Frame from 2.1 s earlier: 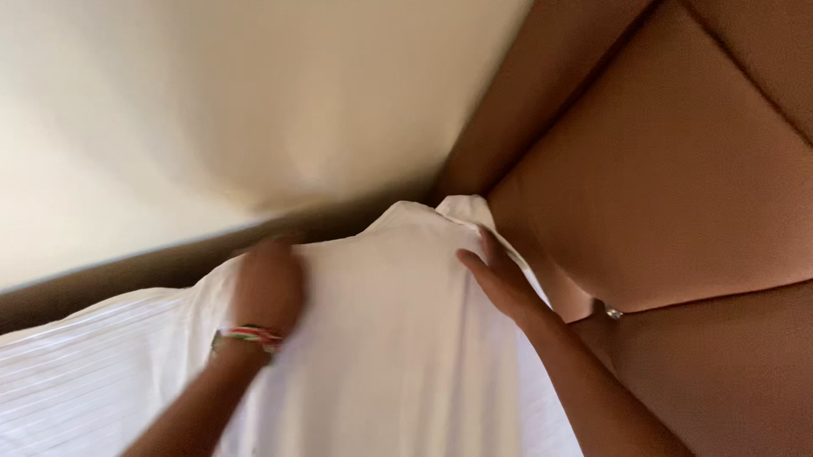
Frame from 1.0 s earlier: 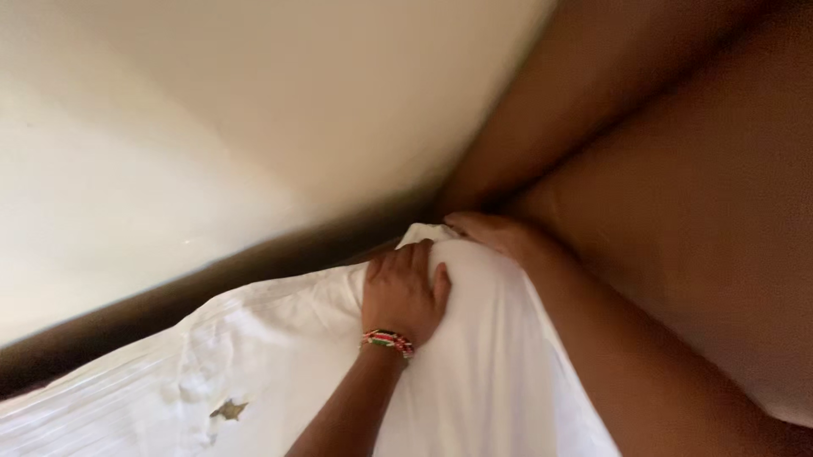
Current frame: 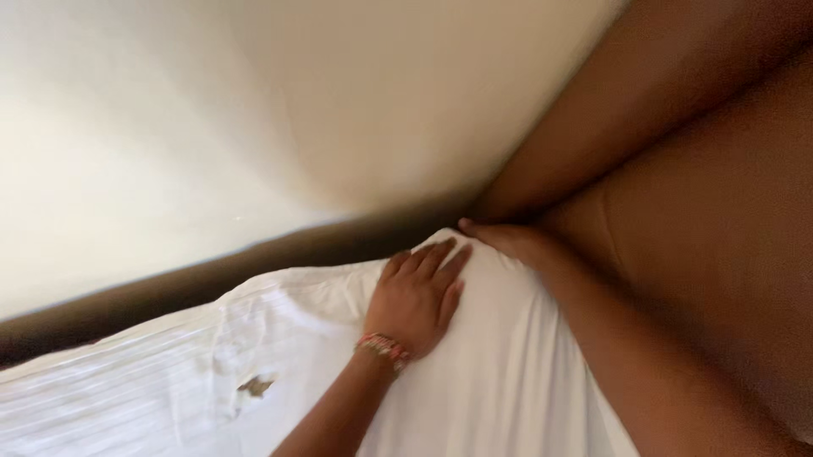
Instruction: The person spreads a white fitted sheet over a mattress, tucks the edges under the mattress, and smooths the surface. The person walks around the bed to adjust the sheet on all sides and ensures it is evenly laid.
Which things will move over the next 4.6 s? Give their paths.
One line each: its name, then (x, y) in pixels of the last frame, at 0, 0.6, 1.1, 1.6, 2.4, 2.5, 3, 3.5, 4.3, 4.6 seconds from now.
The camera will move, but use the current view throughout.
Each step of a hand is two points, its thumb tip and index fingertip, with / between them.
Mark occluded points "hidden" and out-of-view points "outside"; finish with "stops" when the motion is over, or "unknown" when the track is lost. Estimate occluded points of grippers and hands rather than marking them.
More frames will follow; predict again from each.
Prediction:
white striped fitted sheet: (432, 381) (431, 382) (508, 438) outside outside outside outside outside outside outside
left hand: (456, 288)/(461, 249) (454, 284)/(463, 241) (510, 304)/(519, 257) outside/(784, 447) (698, 426)/(723, 419) (700, 427)/(711, 416) (678, 421)/(725, 420) (710, 401)/(669, 384) (622, 310)/(610, 305) (638, 309)/(626, 300)
right hand: (470, 206)/(476, 226) (481, 213)/(483, 220) (527, 260)/(554, 223) outside outside/(738, 436) (693, 455)/(704, 424) outside outside/(701, 442) (742, 456)/(725, 433) outside/(730, 426)

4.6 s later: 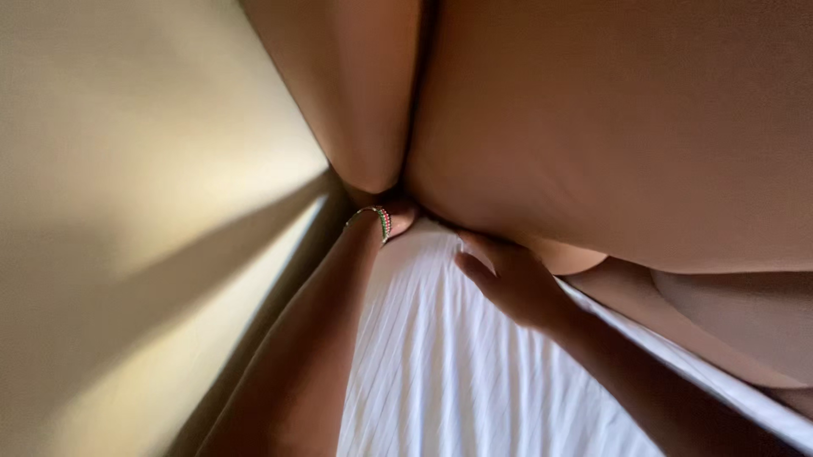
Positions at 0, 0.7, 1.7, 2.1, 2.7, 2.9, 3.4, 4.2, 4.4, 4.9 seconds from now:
white striped fitted sheet: (470, 368) (576, 427) outside outside outside outside outside outside outside outside
left hand: (418, 198)/(420, 197) (418, 243)/(417, 209) (643, 334)/(639, 327) (646, 360)/(669, 355) (673, 394)/(693, 362) (662, 382)/(685, 352) (647, 384)/(671, 371) (661, 372)/(659, 352) (657, 352)/(641, 345) (670, 373)/(686, 337)
right hand: (459, 260)/(459, 233) (424, 276)/(433, 244) (742, 414)/(762, 396) outside (761, 445)/(778, 411) (752, 438)/(760, 401) (757, 384)/(758, 382) outside (775, 456)/(791, 405) (747, 404)/(739, 370)

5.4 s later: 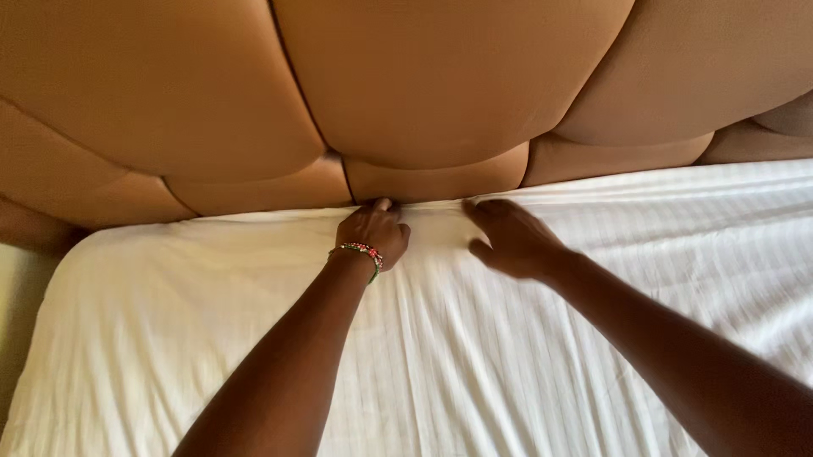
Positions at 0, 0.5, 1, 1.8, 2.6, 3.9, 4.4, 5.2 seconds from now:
white striped fitted sheet: (426, 330) (437, 327) (435, 328) (450, 350) (313, 401) (518, 388) (549, 395) (513, 368)
left hand: (399, 224)/(392, 222) (413, 202)/(401, 209) (434, 221)/(435, 213) (442, 241)/(436, 241) (253, 285)/(256, 257) (299, 328)/(285, 294) (517, 295)/(515, 248) (464, 274)/(455, 239)
right hand: (472, 245)/(469, 208) (460, 224)/(461, 211) (443, 214)/(453, 211) (467, 226)/(474, 231) (285, 309)/(288, 272) (385, 335)/(379, 291) (556, 318)/(567, 269) (520, 250)/(537, 221)

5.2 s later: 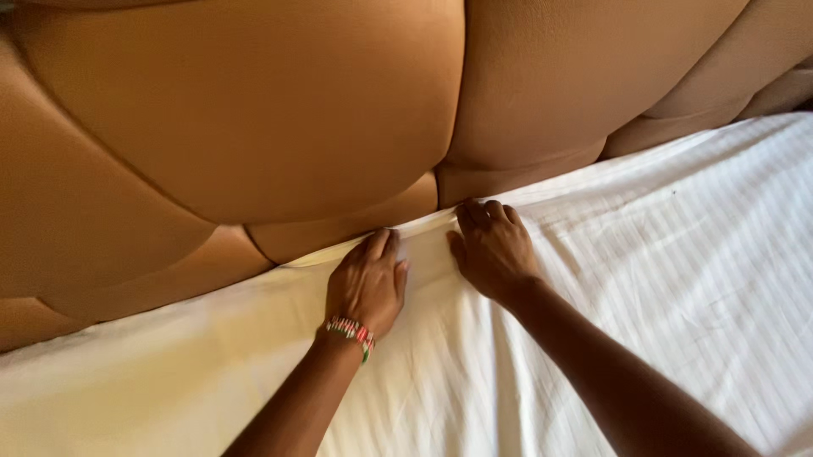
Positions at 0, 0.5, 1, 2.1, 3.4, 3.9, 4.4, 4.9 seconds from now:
white striped fitted sheet: (464, 336) (441, 358) (448, 351) (437, 347) (477, 313) (467, 295) (453, 315) (462, 328)
left hand: (404, 260)/(393, 233) (393, 294)/(383, 250) (376, 298)/(374, 248) (369, 275)/(383, 257) (437, 197)/(437, 198) (439, 192)/(447, 174) (398, 253)/(389, 217) (410, 222)/(407, 226)
right hand: (452, 232)/(462, 205) (436, 286)/(434, 240) (477, 223)/(484, 211) (445, 222)/(452, 209) (478, 210)/(446, 178) (479, 176)/(451, 168) (464, 196)/(451, 193) (463, 246)/(428, 221)

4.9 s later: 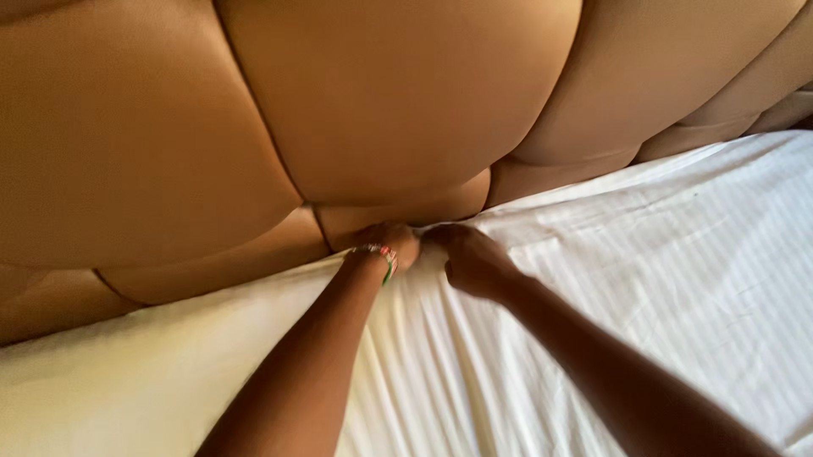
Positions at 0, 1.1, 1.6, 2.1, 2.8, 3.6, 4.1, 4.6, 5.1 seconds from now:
white striped fitted sheet: (457, 343) (449, 328) (653, 367) (523, 364) (541, 338) (581, 392) (707, 372) (689, 382) (621, 445)
left hand: (410, 239)/(404, 243) (410, 225)/(401, 236) (304, 292)/(296, 309) (446, 297)/(440, 257) (467, 309)/(471, 265) (492, 278)/(495, 264) (527, 300)/(515, 266) (471, 338)/(473, 307) (454, 344)/(453, 326)
right hand: (463, 263)/(429, 238) (425, 213)/(417, 198) (501, 312)/(526, 264) (511, 257)/(519, 220) (516, 229)/(528, 215) (545, 282)/(536, 245) (532, 292)/(524, 285) (523, 286)/(523, 282) (641, 325)/(641, 294)

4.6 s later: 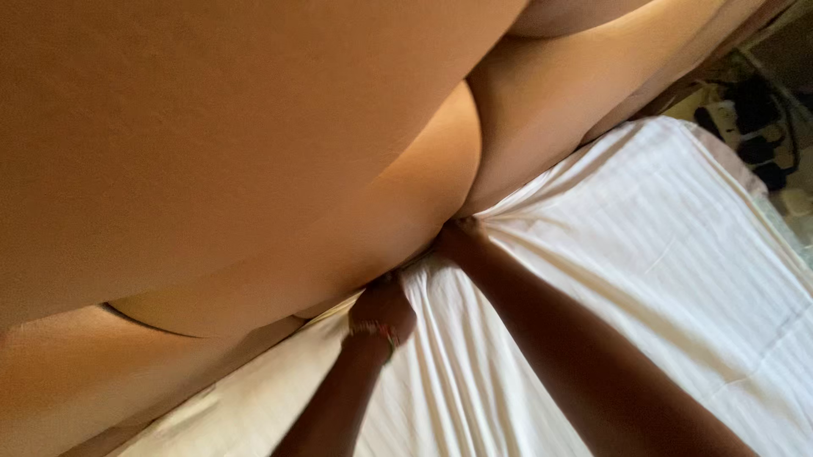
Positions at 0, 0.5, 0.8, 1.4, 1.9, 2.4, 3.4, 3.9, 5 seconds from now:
white striped fitted sheet: (584, 279) (540, 350) (547, 340) (539, 366) (613, 337) (684, 372) (630, 325) (595, 316) (623, 294)
left hand: (398, 295)/(395, 264) (384, 304)/(380, 287) (429, 315)/(419, 262) (464, 247)/(461, 231) (451, 282)/(452, 255) (483, 298)/(476, 247) (603, 238)/(588, 170) (605, 166)/(585, 152) (594, 185)/(582, 175)
right hand: (438, 230)/(438, 225) (541, 247)/(537, 218) (524, 227)/(516, 212) (518, 244)/(533, 210) (463, 235)/(461, 222) (512, 252)/(513, 241) (660, 160)/(649, 193) (622, 144)/(628, 156) (603, 132)/(605, 128)

